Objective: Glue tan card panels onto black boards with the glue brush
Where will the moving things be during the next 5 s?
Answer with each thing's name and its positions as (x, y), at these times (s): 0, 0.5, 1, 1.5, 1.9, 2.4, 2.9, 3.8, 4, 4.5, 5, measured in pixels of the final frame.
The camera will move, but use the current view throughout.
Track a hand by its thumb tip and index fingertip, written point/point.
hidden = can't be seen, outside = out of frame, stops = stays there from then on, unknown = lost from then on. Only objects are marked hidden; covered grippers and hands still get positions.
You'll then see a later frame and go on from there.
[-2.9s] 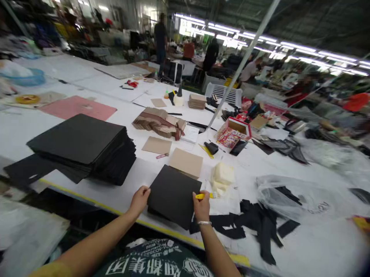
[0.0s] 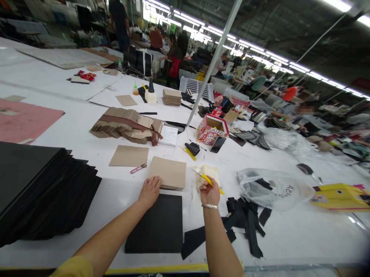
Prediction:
yellow-handled glue brush: (203, 176) (186, 170) (160, 171) (171, 163) (165, 159) (164, 157) (158, 168) (193, 187) (199, 175) (198, 188) (185, 182)
left hand: (158, 190)/(162, 181) (164, 193)/(170, 185) (165, 193)/(168, 184) (159, 189)/(165, 183) (142, 157)/(145, 147) (137, 153)/(138, 146) (131, 170)/(133, 162) (149, 185)/(157, 175) (148, 190)/(157, 175) (148, 186)/(157, 173) (150, 178)/(159, 171)
right hand: (213, 179)/(208, 177) (185, 168)/(184, 169) (159, 170)/(157, 171) (170, 161)/(171, 163) (163, 156)/(164, 159) (162, 153)/(163, 156) (156, 167)/(156, 170) (190, 185)/(190, 188) (196, 172)/(195, 174) (194, 185)/(192, 183) (178, 189)/(181, 181)

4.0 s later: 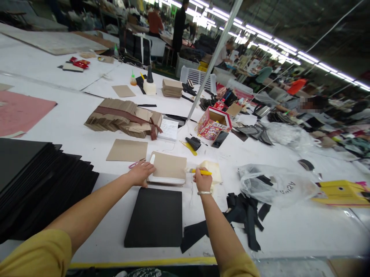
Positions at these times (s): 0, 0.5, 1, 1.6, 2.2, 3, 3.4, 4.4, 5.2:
yellow-handled glue brush: (201, 172) (199, 185) (185, 178) (185, 180) (213, 197) (188, 212) (187, 209) (183, 207) (184, 206)
tan card panel: (168, 168) (168, 168) (169, 166) (173, 163) (169, 189) (157, 213) (158, 211) stops
left hand: (147, 186)/(156, 171) (147, 182)/(156, 169) (149, 174)/(159, 167) (157, 155)/(159, 156) (143, 186)/(137, 186) (137, 198)/(137, 201) (139, 196)/(137, 200) (140, 195)/(138, 199) (140, 196)/(139, 194)
right hand: (197, 169)/(196, 170) (195, 183)/(193, 179) (178, 186)/(181, 177) (179, 185)/(182, 176) (201, 194)/(210, 190) (181, 209)/(184, 207) (181, 207)/(184, 206) (180, 206)/(182, 204) (179, 207)/(182, 202)

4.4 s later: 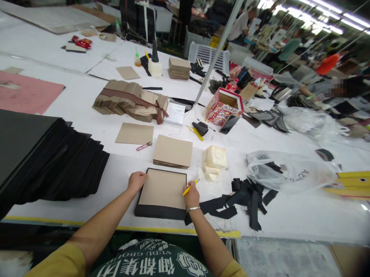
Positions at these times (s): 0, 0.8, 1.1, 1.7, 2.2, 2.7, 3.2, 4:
yellow-handled glue brush: (190, 187) (190, 186) (190, 184) (198, 194) (206, 202) (188, 182) (200, 222) (199, 218)
left hand: (149, 174)/(147, 177) (149, 175)/(148, 173) (167, 197)/(169, 189) (166, 202)/(169, 191) (166, 203)/(168, 194) (166, 204)/(168, 195) (166, 204)/(167, 197) (166, 204)/(167, 198)
right hand: (187, 186)/(189, 185) (186, 187)/(189, 183) (185, 183)/(186, 178) unknown

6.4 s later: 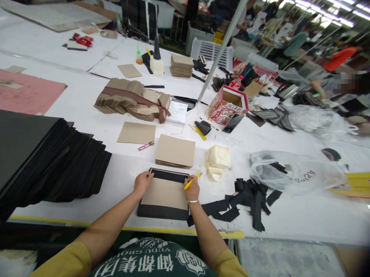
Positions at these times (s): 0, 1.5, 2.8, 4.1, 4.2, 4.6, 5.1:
yellow-handled glue brush: (192, 182) (191, 179) (154, 189) (197, 194) (202, 186) (177, 148) (172, 134)
black fabric strip: (169, 176) (169, 175) (174, 206) hidden hidden hidden hidden
black board: (20, 142) (20, 142) outside (166, 199) (166, 196) stops
left hand: (153, 173)/(151, 180) (153, 173)/(151, 179) outside (147, 196)/(148, 186) (158, 191)/(161, 181) (180, 174)/(182, 166) (142, 137)/(145, 133)
right hand: (187, 179)/(189, 177) (187, 179)/(188, 176) (142, 198)/(143, 186) (191, 192)/(194, 187) (196, 184)/(196, 177) (175, 145)/(176, 147) (169, 132)/(170, 135)

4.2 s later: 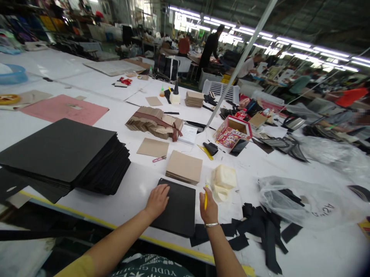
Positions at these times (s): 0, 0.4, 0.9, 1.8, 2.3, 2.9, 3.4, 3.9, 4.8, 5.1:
yellow-handled glue brush: (206, 197) (186, 161) (183, 150) (196, 175) (202, 168) (177, 154) (171, 188) (202, 182) (203, 178) (220, 175)
tan card panel: (184, 165) (184, 165) (184, 165) (184, 165) (184, 165) (184, 165) (184, 165) (186, 165) (192, 159) (197, 159)
left hand: (167, 197)/(170, 188) (187, 185)/(189, 179) (159, 150)/(162, 147) (171, 160)/(178, 157) (172, 173)/(174, 166) (162, 165)/(163, 156) (169, 166)/(174, 161) (168, 171)/(176, 163) (178, 153)/(179, 154) (183, 149)/(184, 150)
right hand: (201, 193)/(201, 189) (185, 158)/(185, 160) (181, 148)/(181, 151) (196, 172)/(195, 176) (201, 170)/(200, 168) (176, 155)/(175, 153) (170, 188)/(169, 184) (197, 182)/(199, 179) (197, 180)/(200, 176) (210, 173)/(217, 171)

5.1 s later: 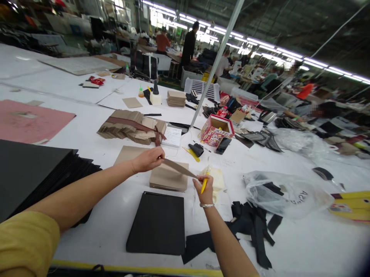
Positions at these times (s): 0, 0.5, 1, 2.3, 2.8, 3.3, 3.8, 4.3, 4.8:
yellow-handled glue brush: (205, 182) (204, 225) (185, 226) (185, 222) (183, 221) (181, 214) (183, 211) (174, 205) (211, 220)
tan card panel: (179, 168) (168, 215) (157, 220) (157, 218) (157, 218) (156, 218) (159, 219) stops
left hand: (162, 161)/(162, 161) (144, 207)/(144, 205) (138, 208)/(136, 215) (141, 206)/(136, 213) (141, 205)/(136, 212) (141, 206)/(135, 209) (151, 236)/(155, 222) stops
right hand: (194, 181)/(201, 178) (197, 219)/(202, 218) (181, 224)/(182, 223) (182, 220)/(182, 220) (181, 219)/(181, 219) (180, 221)/(179, 215) (181, 208)/(178, 207) (172, 202)/(171, 204) (206, 218)/(204, 214)

